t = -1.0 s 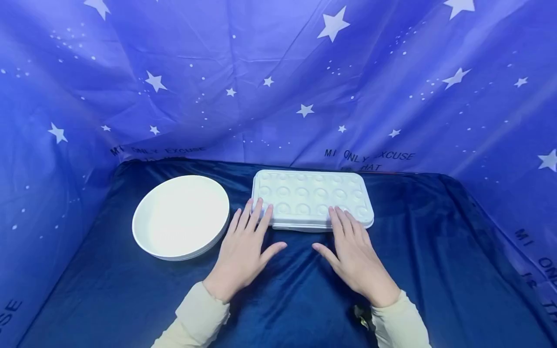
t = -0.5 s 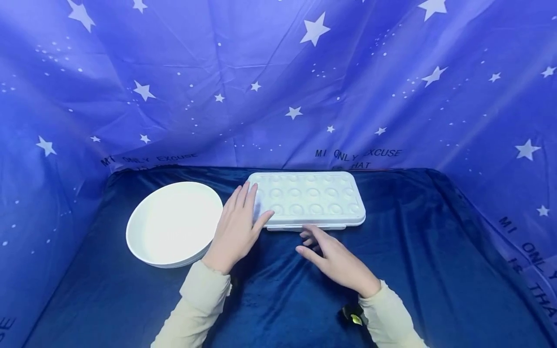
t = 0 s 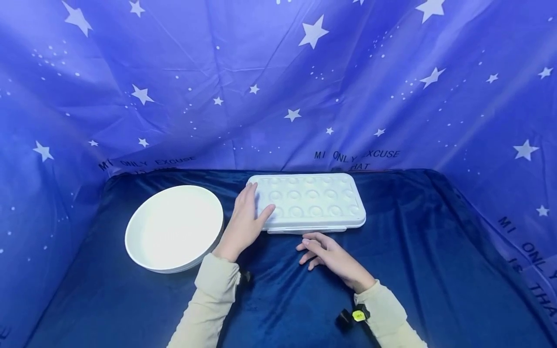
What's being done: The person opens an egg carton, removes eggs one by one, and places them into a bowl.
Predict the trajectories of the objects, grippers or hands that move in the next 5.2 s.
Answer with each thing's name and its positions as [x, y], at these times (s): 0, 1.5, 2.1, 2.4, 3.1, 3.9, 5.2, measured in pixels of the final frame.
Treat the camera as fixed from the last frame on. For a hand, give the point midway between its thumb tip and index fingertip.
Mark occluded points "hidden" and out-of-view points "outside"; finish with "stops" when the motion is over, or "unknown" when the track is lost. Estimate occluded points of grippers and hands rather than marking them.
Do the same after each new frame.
white plastic egg carton lid: [306, 200] [306, 200] [307, 199] [307, 198] [306, 199] [308, 182] [303, 149]
left hand: [271, 193] [262, 200] [261, 200] [262, 201] [260, 200] [251, 197] [253, 201]
right hand: [310, 239] [321, 232] [319, 229] [319, 229] [315, 232] [322, 197] [314, 132]

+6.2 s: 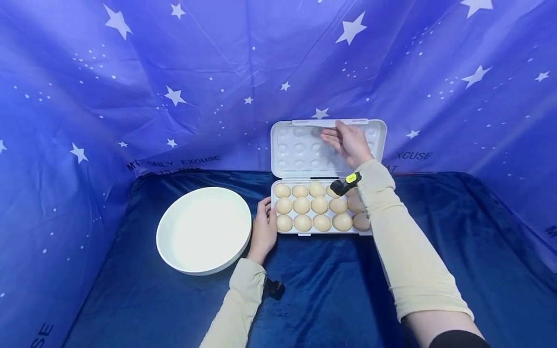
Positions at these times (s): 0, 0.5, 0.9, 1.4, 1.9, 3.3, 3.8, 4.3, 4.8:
light brown egg: [284, 223] [284, 223] [284, 223] [284, 223] [284, 223] [283, 222] [284, 218] [255, 208] [227, 222]
left hand: [280, 203] [280, 203] [280, 203] [281, 201] [281, 193] [172, 227] stops
right hand: [340, 123] [336, 134] [328, 168] [315, 201] [304, 208] [285, 219] [285, 215] [256, 206] [230, 223]

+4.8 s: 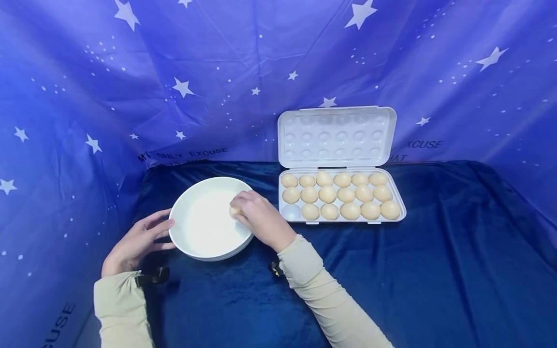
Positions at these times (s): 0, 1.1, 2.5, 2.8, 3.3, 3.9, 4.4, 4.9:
light brown egg: [291, 195] [291, 195] hidden [288, 196] [289, 195] [287, 188] [265, 191] [252, 201]
right hand: [238, 212] [245, 220] [284, 191] [294, 193] [294, 193] [291, 187] [268, 191] [254, 202]

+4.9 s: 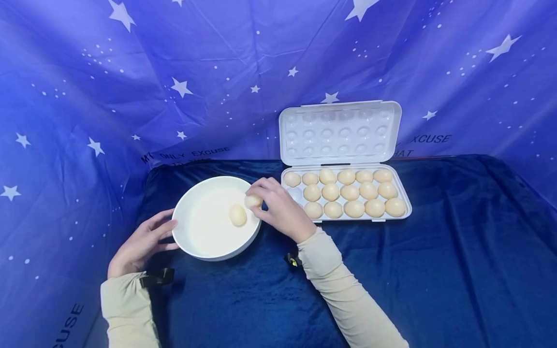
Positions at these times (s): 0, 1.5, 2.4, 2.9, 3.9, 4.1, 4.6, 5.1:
light brown egg: [253, 201] [246, 217] [251, 224] stops
light brown egg: [292, 179] [292, 179] [291, 177] [290, 179] [288, 177] [286, 175] [269, 179] [249, 194]
right hand: [255, 202] [251, 212] [291, 176] [296, 179] [293, 176] [291, 175] [271, 179] [253, 196]

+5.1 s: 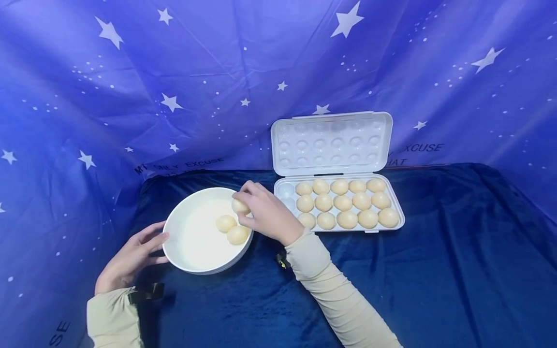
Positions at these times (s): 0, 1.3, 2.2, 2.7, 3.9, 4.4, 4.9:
light brown egg: [240, 205] [244, 240] [234, 241] stops
light brown egg: [305, 203] [305, 203] [305, 203] [300, 203] [289, 194] [265, 202] [240, 224]
right hand: [244, 206] [241, 226] [266, 206] [305, 201] [290, 193] [266, 202] [244, 228]

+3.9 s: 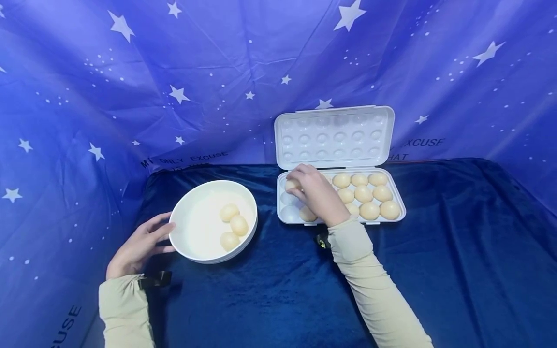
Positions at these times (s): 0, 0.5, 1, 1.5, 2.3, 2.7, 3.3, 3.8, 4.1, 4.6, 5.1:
light brown egg: [292, 187] [269, 194] [245, 215] [239, 226] [240, 230] [242, 224] stops
right hand: [293, 185] [270, 194] [248, 218] [244, 229] [245, 230] [246, 224] [261, 204] [282, 187] [289, 182] [302, 182] [309, 183]

